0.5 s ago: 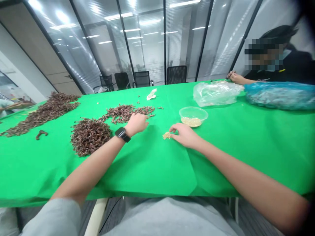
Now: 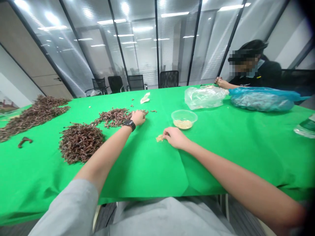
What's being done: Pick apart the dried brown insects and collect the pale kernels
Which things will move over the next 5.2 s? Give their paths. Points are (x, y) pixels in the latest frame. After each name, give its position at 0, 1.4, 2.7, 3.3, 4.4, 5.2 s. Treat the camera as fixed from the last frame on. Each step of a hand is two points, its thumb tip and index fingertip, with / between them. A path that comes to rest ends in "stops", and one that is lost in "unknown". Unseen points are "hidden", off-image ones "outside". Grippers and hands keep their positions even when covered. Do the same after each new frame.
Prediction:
dried brown insect: (144, 116) (155, 133) (159, 134) (157, 130) (160, 127) (160, 129)
left hand: (145, 119)/(145, 120) (161, 136)/(161, 135) (161, 136)/(162, 136) (158, 127)/(158, 129) (162, 128)/(158, 128) (164, 134)/(163, 133)
right hand: (163, 137)/(164, 139) (165, 136)/(162, 131) (164, 136)/(164, 139) (166, 130)/(166, 133) (165, 123)/(166, 126) (163, 130)/(162, 134)

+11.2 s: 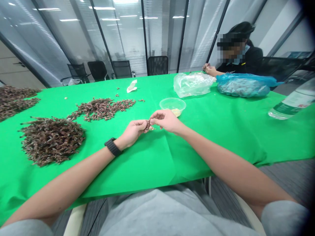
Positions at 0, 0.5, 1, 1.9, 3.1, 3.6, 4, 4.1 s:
left hand: (151, 123)/(151, 129) (147, 122)/(149, 127) (149, 121)/(149, 129) (152, 125)/(150, 128) (147, 129)/(150, 129) (145, 126)/(149, 125) (151, 129)/(152, 124) (150, 129)/(151, 124)

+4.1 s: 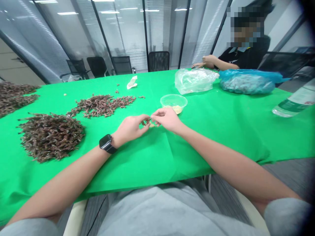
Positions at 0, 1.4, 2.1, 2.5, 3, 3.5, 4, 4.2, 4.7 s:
dried brown insect: (150, 121) (144, 115) (145, 115) (145, 115) (149, 116) stops
left hand: (150, 126)/(151, 121) (145, 119)/(146, 118) (146, 119)/(147, 118) (148, 118)/(149, 119) (152, 118)/(153, 121) stops

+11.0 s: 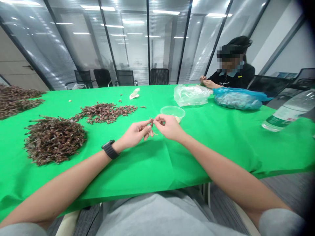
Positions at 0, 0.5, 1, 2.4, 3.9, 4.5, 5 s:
left hand: (153, 127)/(157, 124) (152, 125)/(153, 118) (149, 122)/(151, 120) (148, 124)/(150, 122) (154, 127)/(153, 128) stops
right hand: (154, 122)/(154, 125) (153, 122)/(154, 124) (159, 126)/(159, 127) (153, 127)/(154, 128) stops

